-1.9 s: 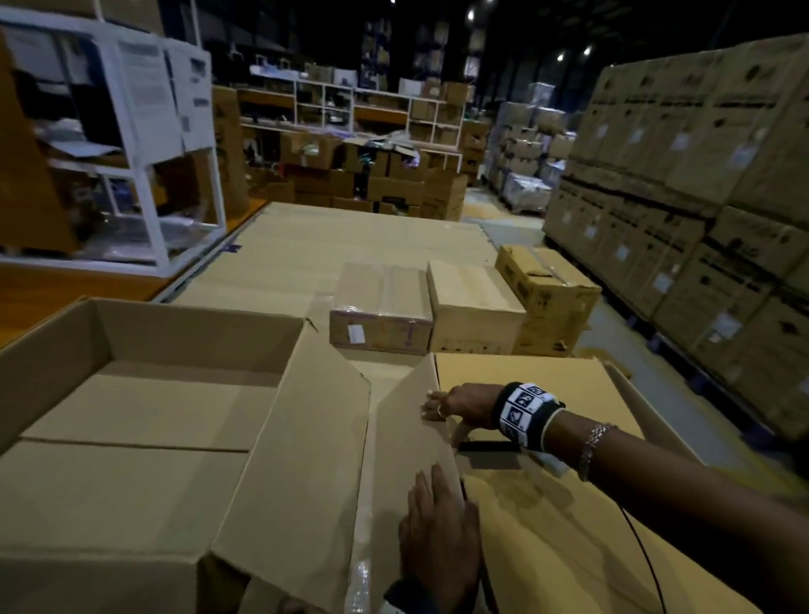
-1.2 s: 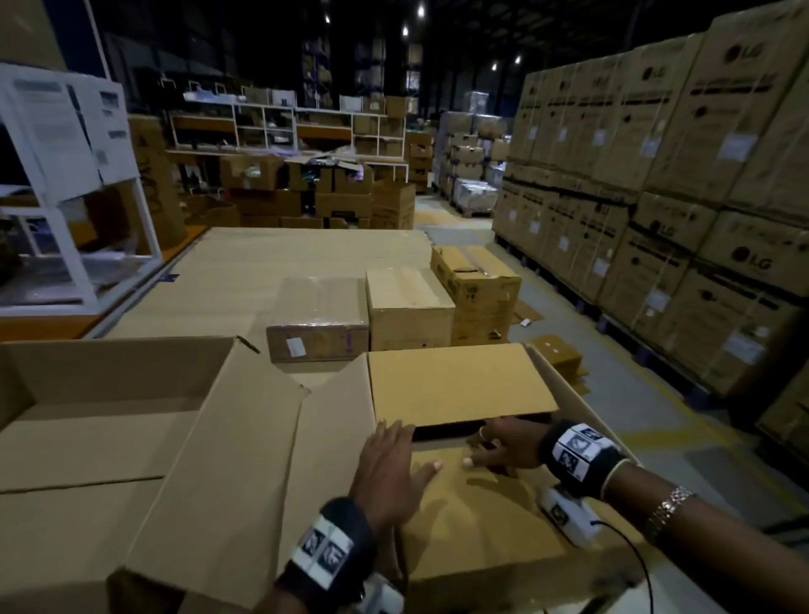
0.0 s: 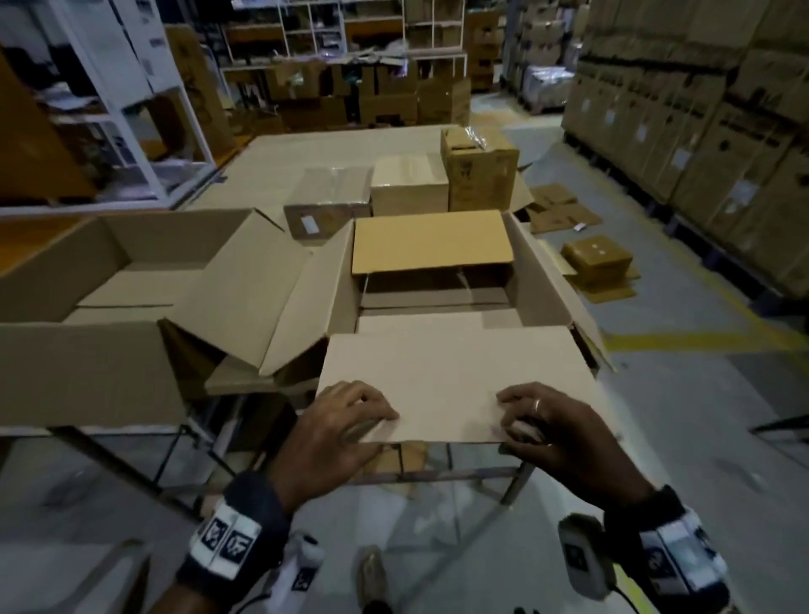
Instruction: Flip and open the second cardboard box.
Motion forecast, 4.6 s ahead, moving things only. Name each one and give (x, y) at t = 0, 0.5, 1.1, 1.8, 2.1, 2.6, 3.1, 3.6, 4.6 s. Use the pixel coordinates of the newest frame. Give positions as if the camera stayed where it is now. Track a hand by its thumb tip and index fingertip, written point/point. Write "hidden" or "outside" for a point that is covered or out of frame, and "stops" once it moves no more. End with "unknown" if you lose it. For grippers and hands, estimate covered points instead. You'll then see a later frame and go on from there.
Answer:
large cardboard box with yellow-brown flaps: (436, 323) (438, 312) (432, 298) (429, 287) (412, 260) (434, 288) (438, 284) (433, 293) (432, 293)
left hand: (384, 437)/(395, 415) (414, 370)/(407, 338) (420, 329)/(418, 334) (391, 318)/(385, 325) (398, 242)/(399, 239) (439, 253)/(432, 262) (440, 279)/(431, 247) (409, 199)/(406, 175) (408, 214)/(412, 208)
right hand: (500, 451)/(510, 432) (468, 363)/(457, 341) (450, 334)/(443, 329) (496, 324)/(492, 318) (479, 216)/(476, 204) (437, 231)/(440, 239) (449, 265)/(447, 242) (440, 200)/(439, 170) (446, 212)/(441, 205)

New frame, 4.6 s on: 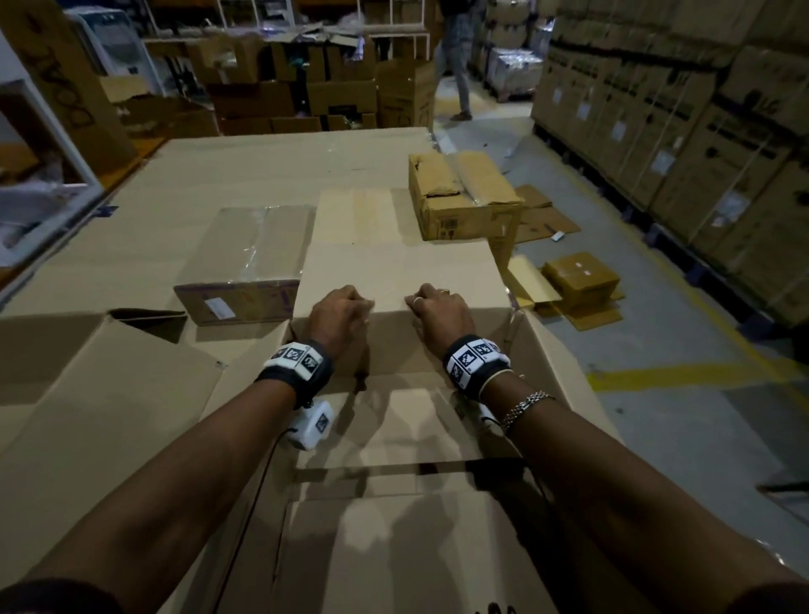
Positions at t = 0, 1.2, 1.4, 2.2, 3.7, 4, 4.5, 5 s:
large cardboard box with yellow-brown flaps: (404, 449) (406, 510) (406, 572) outside outside outside outside hidden
left hand: (363, 319)/(369, 308) (366, 383)/(347, 348) (399, 446)/(371, 403) outside (119, 598)/(150, 534) outside unknown
right hand: (422, 317)/(413, 303) (465, 410)/(475, 361) (468, 490)/(479, 435) outside (700, 530)/(695, 500) (675, 507)/(673, 470) outside/(415, 497) unknown

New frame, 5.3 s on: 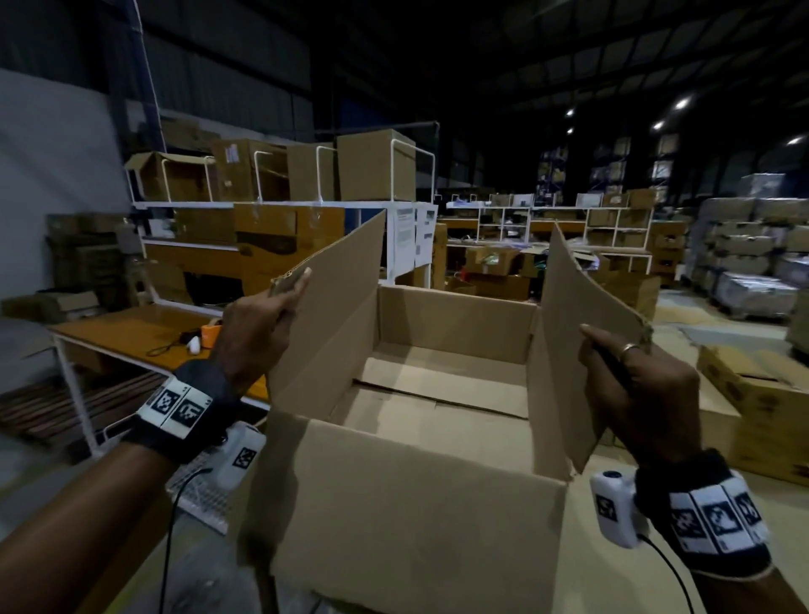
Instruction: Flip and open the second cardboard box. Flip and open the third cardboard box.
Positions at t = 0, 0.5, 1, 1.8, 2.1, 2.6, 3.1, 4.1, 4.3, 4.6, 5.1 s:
large cardboard box with yellow-brown flaps: (436, 411) (412, 407) (408, 402) (399, 420) (398, 449) (396, 459) (401, 458) (392, 452) (393, 451) (384, 450) (384, 450)
left hand: (296, 307)/(305, 267) (292, 306)/(302, 278) (281, 306)/(289, 285) (261, 346)/(262, 316) (270, 390)/(287, 354) (259, 376)/(261, 349) (246, 425)/(241, 418) (291, 469)/(280, 461) (295, 470)/(298, 454) (370, 491)/(376, 461) (570, 608)/(573, 573)
right hand: (592, 353)/(589, 328) (510, 329)/(513, 316) (472, 321)/(472, 310) (452, 370)/(440, 342) (443, 392)/(432, 373) (455, 433)/(452, 418) (468, 520)/(493, 514) (332, 493)/(365, 480) (348, 492)/(370, 475) (429, 505)/(433, 494) outside

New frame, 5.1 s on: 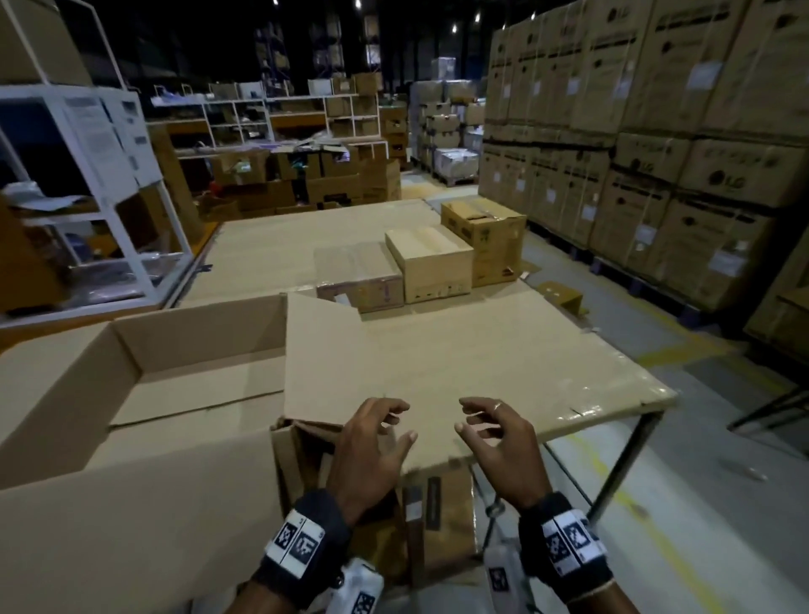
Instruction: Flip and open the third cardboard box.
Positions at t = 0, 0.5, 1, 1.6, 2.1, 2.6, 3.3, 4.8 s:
small taped cardboard box with purple markings: (358, 275) (358, 275) (358, 275) (357, 274) (356, 277) (369, 271) (369, 272) (493, 344)
left hand: (413, 434)/(408, 410) (436, 355)/(418, 333) (390, 296)/(360, 289) (364, 299)/(320, 291) (355, 296)/(323, 290) (369, 274)/(345, 253) (351, 254)/(335, 255) (470, 405)/(437, 362)
right hand: (459, 426)/(460, 405) (480, 364)/(478, 343) (433, 295)/(437, 280) (394, 284)/(402, 275) (394, 290)/(400, 271) (406, 292)/(415, 275) (404, 280)/(410, 281) (551, 375)/(569, 320)

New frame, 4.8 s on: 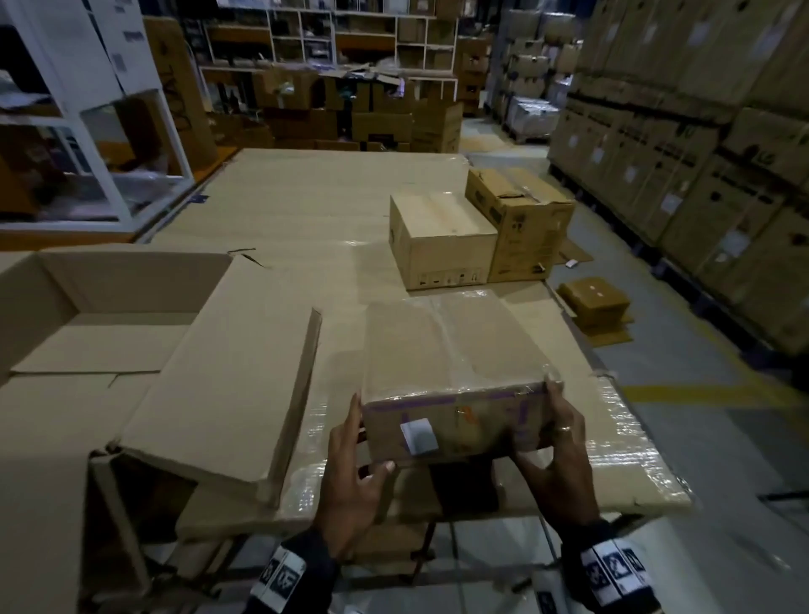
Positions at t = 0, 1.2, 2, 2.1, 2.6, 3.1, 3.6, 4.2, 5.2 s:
small taped cardboard box with purple markings: (455, 377) (483, 377) (474, 348) (477, 347) (519, 351) (529, 358) (546, 426) (475, 398) (475, 385)
left hand: (389, 461)/(356, 397) (425, 461)/(362, 411) (409, 454)/(396, 433) (410, 450)/(397, 431) (445, 344)/(411, 257) (446, 399)/(430, 323) (442, 484)/(431, 452) (426, 495)/(418, 482) (469, 357)/(480, 333)
right hand: (510, 446)/(553, 382) (527, 460)/(550, 398) (516, 431)/(540, 404) (521, 416)/(523, 425) (539, 344)/(600, 260) (562, 393)/(590, 323) (580, 494)/(602, 451) (520, 481)/(537, 451) (524, 401)/(546, 360)

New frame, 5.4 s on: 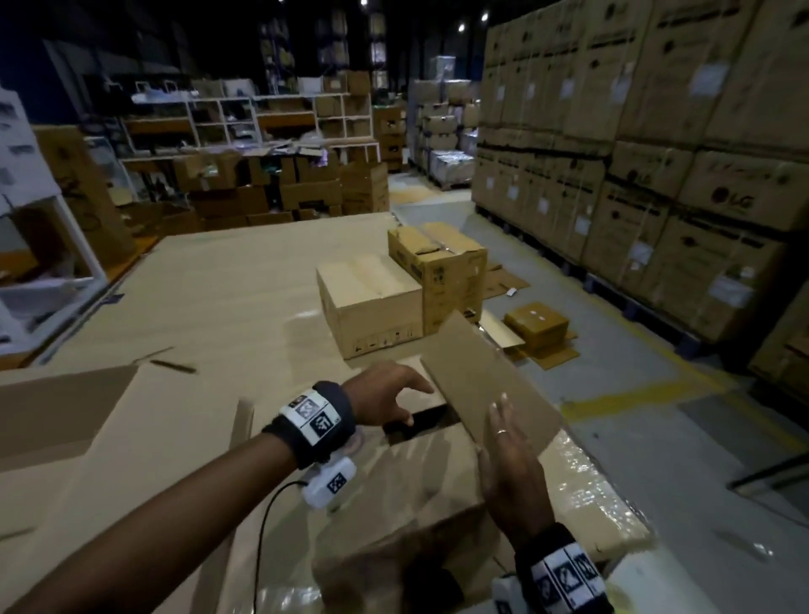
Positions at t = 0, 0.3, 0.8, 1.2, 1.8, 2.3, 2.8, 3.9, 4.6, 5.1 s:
small taped cardboard box with purple markings: (417, 468) (415, 467) (429, 452) (415, 449) (410, 451) (399, 457) (364, 473) (372, 460) (364, 463) (362, 483)
left hand: (414, 419)/(429, 388) (455, 418)/(468, 406) (450, 416)/(461, 412) (439, 401)/(440, 398) (427, 401)/(438, 378) (397, 544)/(319, 465) (318, 516)/(252, 474) (309, 513)/(306, 527) (322, 481)/(296, 455) (281, 459)/(318, 456)
right hand: (482, 452)/(491, 410) (483, 454)/(483, 441) (486, 447)/(474, 448) (465, 414)/(459, 421) (473, 434)/(461, 414) (406, 483)/(391, 466) (336, 471)/(325, 426) (302, 447)/(291, 447) (373, 452)/(368, 439) (420, 441)/(431, 457)

